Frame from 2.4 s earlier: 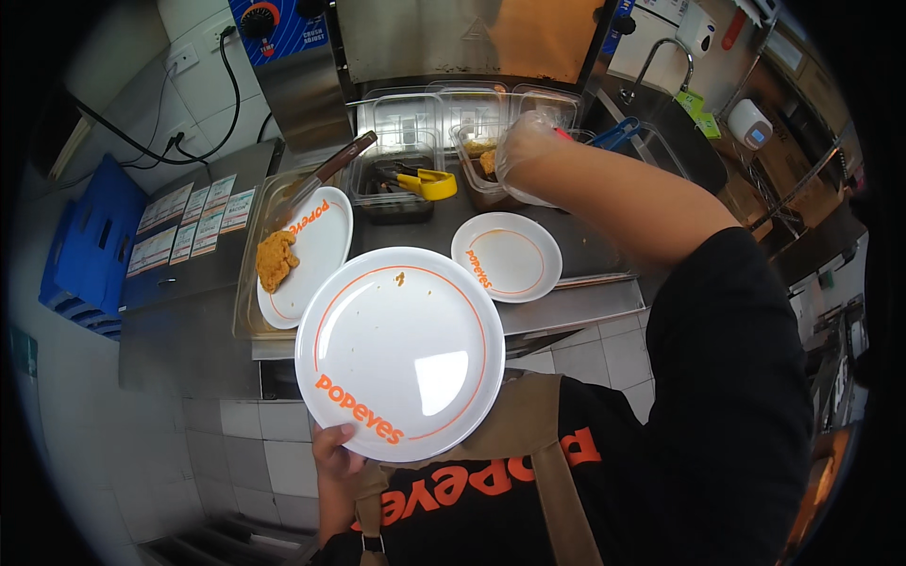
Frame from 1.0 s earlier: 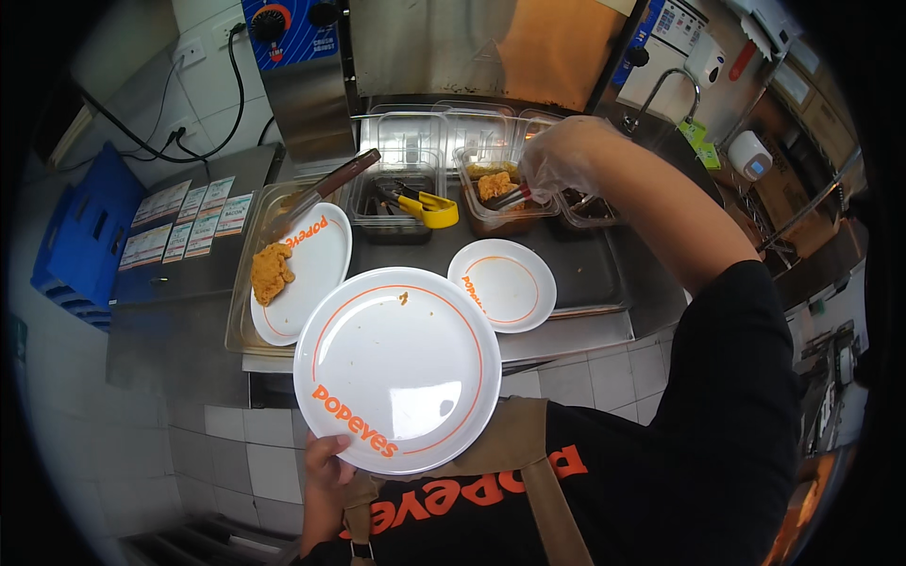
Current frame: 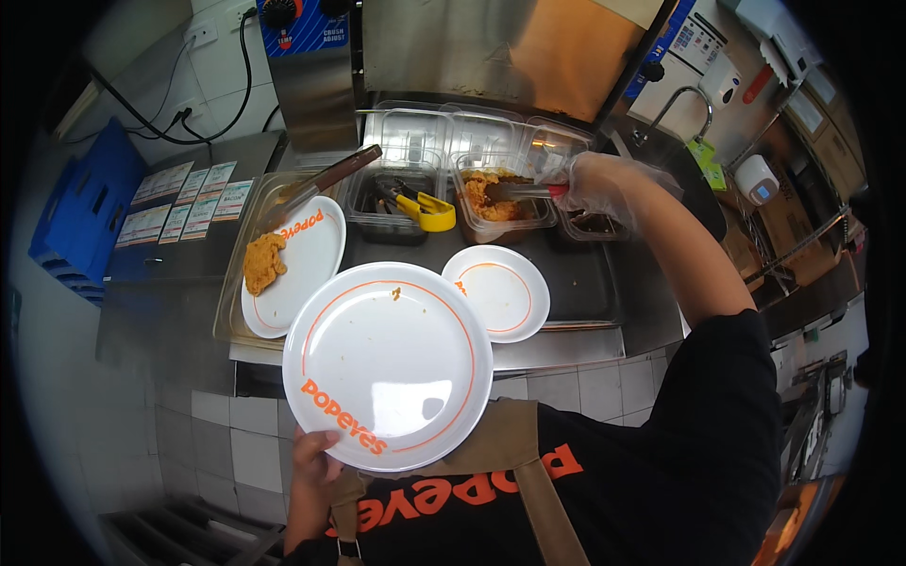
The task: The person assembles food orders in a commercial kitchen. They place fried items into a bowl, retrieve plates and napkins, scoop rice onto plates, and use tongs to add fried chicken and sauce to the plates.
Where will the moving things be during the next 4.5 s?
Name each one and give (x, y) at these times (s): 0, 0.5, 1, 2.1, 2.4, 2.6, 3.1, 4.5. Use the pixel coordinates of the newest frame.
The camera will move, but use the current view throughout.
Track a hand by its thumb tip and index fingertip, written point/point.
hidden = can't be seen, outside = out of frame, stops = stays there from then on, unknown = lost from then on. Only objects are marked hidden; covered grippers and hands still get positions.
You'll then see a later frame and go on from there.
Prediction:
large white Popeyes plate: (388, 366) (389, 364) (392, 366) (407, 362) (425, 353) (431, 352) (432, 342) (418, 343)
left hand: (328, 439)/(334, 386) (332, 437)/(336, 384) (338, 439)/(341, 387) (355, 434)/(353, 383) (372, 424)/(370, 373) (380, 419)/(379, 369) (384, 410)/(381, 356) (366, 414)/(365, 361)
right hand: (563, 201)/(557, 190) (579, 207)/(576, 204) (579, 197)/(573, 193) (571, 204)/(559, 182) (557, 193)/(555, 179) (570, 192)/(561, 177) (569, 206)/(561, 183) (536, 216)/(520, 197)

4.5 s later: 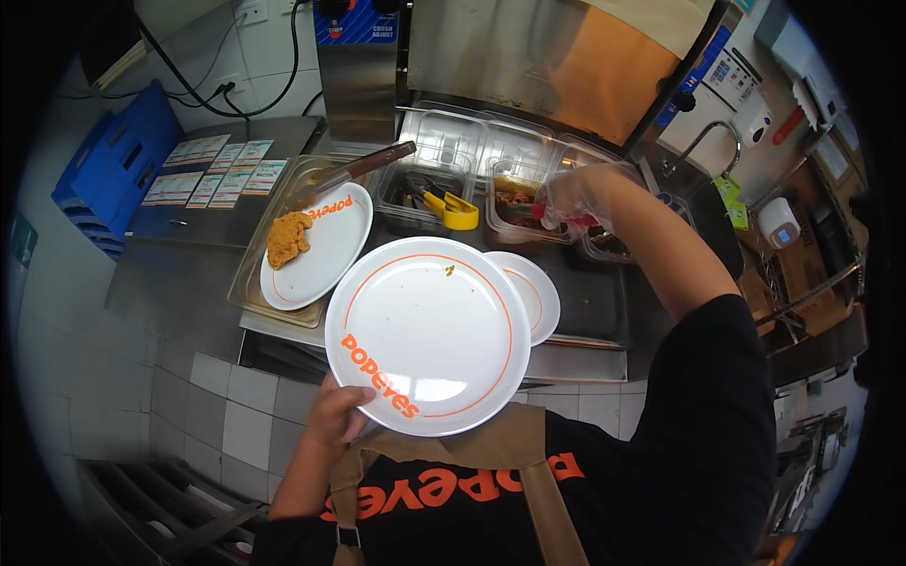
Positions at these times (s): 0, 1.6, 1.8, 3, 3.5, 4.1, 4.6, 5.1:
large white Popeyes plate: (428, 335) (446, 293) (458, 261) outside outside outside outside hidden
fried chicken piece: (517, 211) (553, 156) (555, 134) outside outside outside outside hidden
red-handled metal tongs: (552, 214) (602, 186) (632, 157) (609, 164) (569, 175) (360, 210) (309, 222) (316, 190)
left hand: (366, 395)/(373, 345) (375, 316)/(376, 269) (404, 290)/(396, 247) (339, 477)/(307, 437) outside outside (320, 458)/(315, 441) (331, 276)/(343, 269)
right hand: (557, 229)/(545, 210) (624, 230)/(633, 192) (673, 216)/(666, 179) (615, 162)/(603, 165) (584, 191)/(570, 180) (429, 204)/(403, 185) (346, 197)/(318, 193) (373, 185)/(337, 162)

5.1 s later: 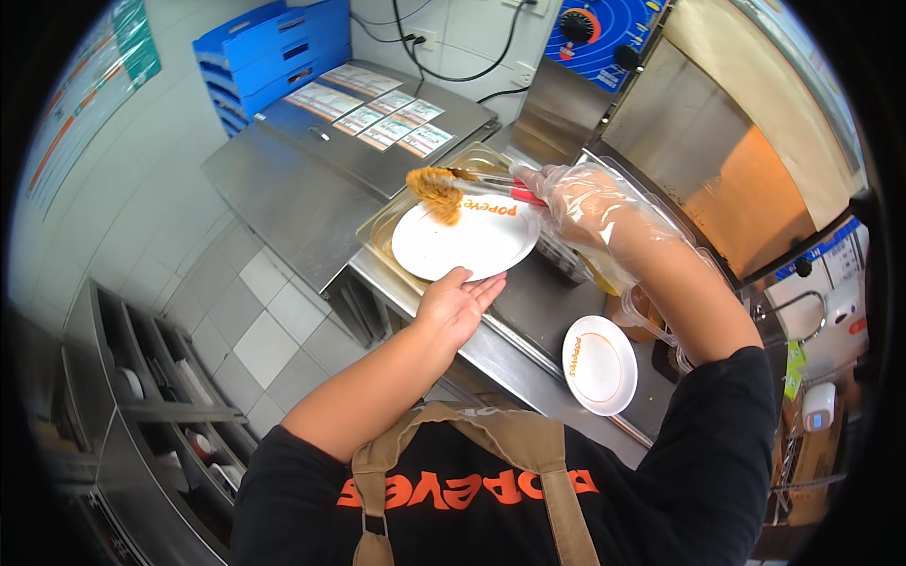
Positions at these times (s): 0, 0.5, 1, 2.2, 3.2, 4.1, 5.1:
large white Popeyes plate: (466, 236) (455, 263) (604, 292) (614, 313) (494, 269) (496, 255) (496, 252)
fried chicken piece: (436, 194) (424, 249) (560, 255) (664, 293) (636, 294) stops
red-handled metal tongs: (498, 185) (533, 246) (696, 308) (698, 332) (666, 298) (685, 306) (677, 316)
left hand: (469, 267)/(477, 265) (414, 325)/(423, 304) (525, 306)/(538, 298) (519, 301)/(534, 294) (383, 313)/(406, 280) (388, 295)/(411, 264) (389, 291)/(411, 263)
right hand: (552, 211)/(529, 172) (572, 284)/(562, 252) (719, 378)/(718, 315) (725, 365)/(722, 338) (684, 334)/(680, 311) (716, 334)/(711, 324) (700, 326)/(698, 315)

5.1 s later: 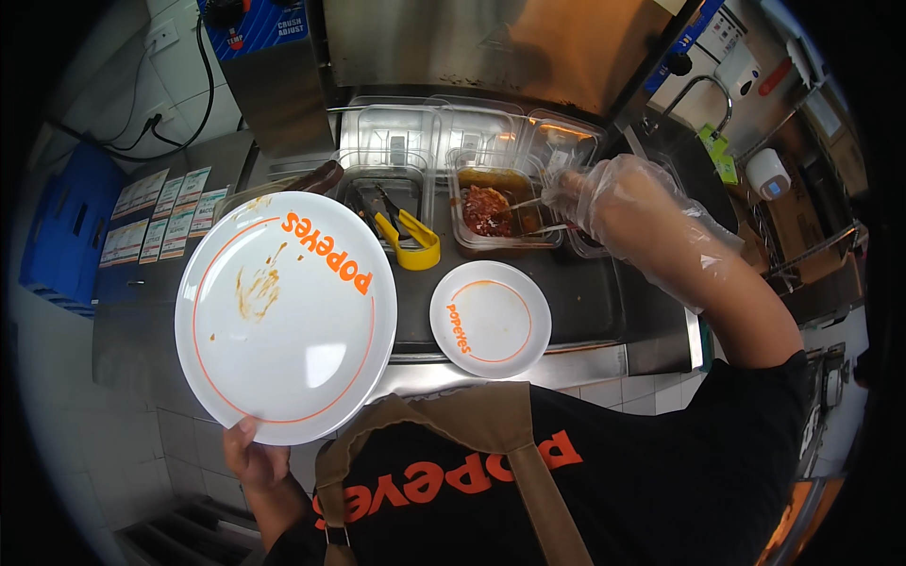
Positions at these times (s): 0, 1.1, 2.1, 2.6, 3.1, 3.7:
large white Popeyes plate: (286, 318) (303, 319) (304, 320) (305, 320) (306, 320) (316, 318)
red-handled metal tongs: (545, 214) (556, 192) (555, 190) (535, 188) (542, 196) (531, 190)
left hand: (240, 425)/(244, 373) (255, 426)/(259, 379) (251, 426)/(255, 374) (255, 424)/(257, 372) (257, 424)/(260, 372) (262, 425)/(266, 372)
right hand: (581, 209)/(571, 195) (603, 226)/(578, 195) (605, 194)/(592, 177) (579, 200)/(557, 183) (594, 218)/(560, 194) (574, 193)/(554, 182)

